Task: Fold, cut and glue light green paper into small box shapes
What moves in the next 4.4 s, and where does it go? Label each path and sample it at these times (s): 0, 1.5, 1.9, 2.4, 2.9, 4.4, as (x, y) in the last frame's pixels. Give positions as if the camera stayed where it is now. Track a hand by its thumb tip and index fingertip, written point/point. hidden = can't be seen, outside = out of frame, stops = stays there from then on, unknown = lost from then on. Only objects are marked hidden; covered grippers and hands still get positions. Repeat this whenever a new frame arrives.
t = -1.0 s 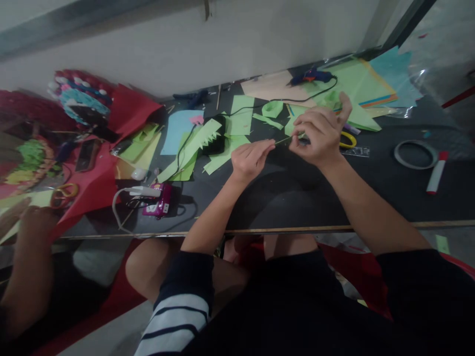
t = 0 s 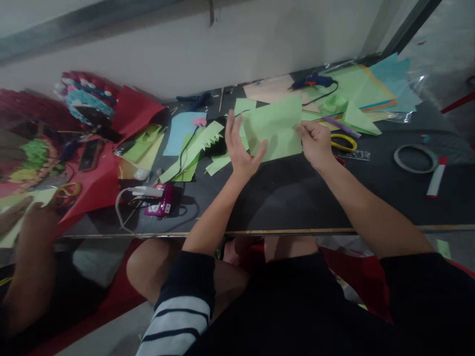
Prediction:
light green paper sheet: (273, 129) (275, 115) (270, 162) (251, 154) (294, 158) (249, 201)
left hand: (265, 143)/(248, 116) (290, 147)/(277, 113) (279, 140)/(286, 136) (255, 135)/(262, 130) (282, 133)/(280, 131) (292, 153)/(278, 163)
right hand: (289, 123)/(302, 139) (298, 119)/(299, 123) (283, 130)/(276, 129) (273, 141)/(270, 133) (284, 131)/(279, 134) (280, 142)/(272, 141)

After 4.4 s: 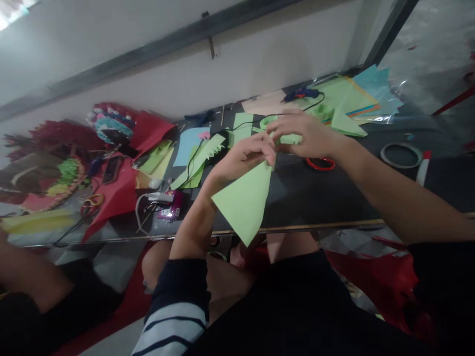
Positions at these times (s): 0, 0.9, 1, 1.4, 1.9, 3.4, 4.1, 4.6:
light green paper sheet: (247, 200) (256, 177) (253, 176) (260, 158) (263, 153) (247, 162) (249, 169) (249, 164)
left hand: (277, 155)/(270, 165) (265, 138)/(261, 150) (265, 138)/(259, 151) (256, 139)/(253, 147) (249, 134)/(249, 141) (234, 145)/(235, 147) (263, 149)/(263, 146) (267, 137)/(267, 139)
right hand: (271, 148)/(265, 147) (269, 134)/(264, 137) (274, 130)/(272, 135) (291, 131)/(293, 131) (301, 122)/(300, 123) (264, 142)/(269, 142) (271, 149)/(262, 150) (272, 132)/(266, 133)

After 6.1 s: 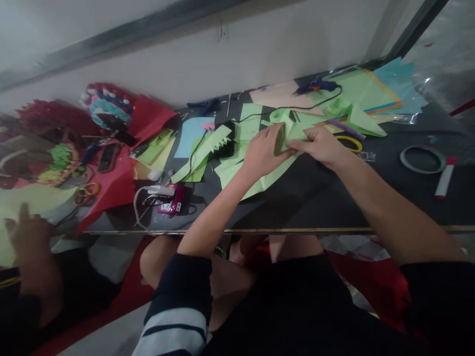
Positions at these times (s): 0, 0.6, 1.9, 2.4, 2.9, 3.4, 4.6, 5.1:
light green paper sheet: (263, 173) (270, 157) (300, 178) (304, 171) (315, 150) (324, 158) (307, 149) (307, 151)
left hand: (293, 152)/(286, 129) (252, 113)/(255, 118) (266, 141)/(260, 132) (259, 132)/(254, 144) (270, 154)/(265, 155) (274, 164)/(268, 155) (285, 122)/(275, 112) (282, 118)/(274, 122)
right hand: (279, 146)/(291, 149) (290, 141)/(302, 145) (288, 132)/(297, 131) (315, 152)/(326, 144) (326, 136)/(316, 131) (279, 139)/(277, 126) (280, 115)/(286, 120) (281, 121)/(285, 127)

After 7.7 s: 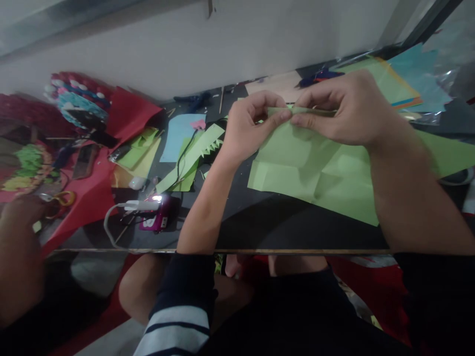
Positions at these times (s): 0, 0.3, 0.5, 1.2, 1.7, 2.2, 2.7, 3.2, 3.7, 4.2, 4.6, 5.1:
light green paper sheet: (321, 168) (319, 169) (317, 167) (302, 180) (304, 181) (304, 178) (304, 182) (302, 169) (303, 162) (308, 160) (298, 149) (307, 148)
left hand: (307, 110)/(283, 117) (306, 110)/(285, 117) (304, 108)/(286, 115) (247, 142)/(245, 148) (244, 147)/(241, 159) (245, 146)/(240, 159) (243, 143)/(243, 155) (234, 139)/(236, 148) (240, 142)/(235, 159) (246, 143)/(238, 159) (234, 138)/(234, 155) (232, 141)/(232, 155)

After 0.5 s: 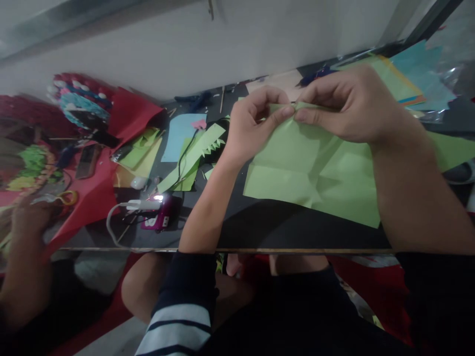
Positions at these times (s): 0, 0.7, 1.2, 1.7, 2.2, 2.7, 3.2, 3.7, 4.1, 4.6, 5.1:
light green paper sheet: (318, 166) (303, 179) (305, 180) (305, 178) (305, 181) (303, 169) (304, 161) (309, 159) (299, 148) (308, 147) (313, 125)
left hand: (305, 106)/(287, 114) (247, 142)/(246, 147) (245, 147)/(242, 159) (246, 145)/(240, 158) (244, 143)/(244, 154) (235, 138)/(237, 148) (241, 141)/(236, 158) (247, 142)/(239, 158) (235, 138)/(234, 155) (232, 141)/(233, 155) (240, 140)/(235, 156)

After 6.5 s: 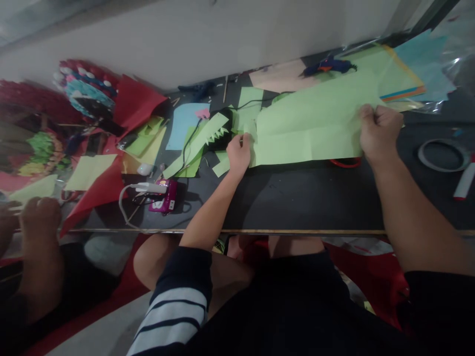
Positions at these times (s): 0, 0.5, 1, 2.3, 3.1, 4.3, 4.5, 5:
light green paper sheet: (313, 121) (332, 109) (321, 112) (299, 122) (291, 152) (278, 164) (270, 167) (281, 154)
narrow light green paper strip: hidden (230, 139) (215, 129) stops
left hand: (245, 134)/(246, 144) (220, 123)/(222, 134) (254, 128)/(260, 131) (260, 156)/(253, 157) (254, 130)/(251, 129) (281, 134)/(277, 147) (282, 132)/(279, 146) (275, 131)/(274, 143)
right hand: (359, 113)/(374, 128) (383, 103)/(396, 120) (364, 109)/(378, 126) (338, 138)/(336, 131) (338, 120)/(336, 117) (287, 131)/(284, 130) (292, 126)/(287, 126) (346, 104)/(353, 104)

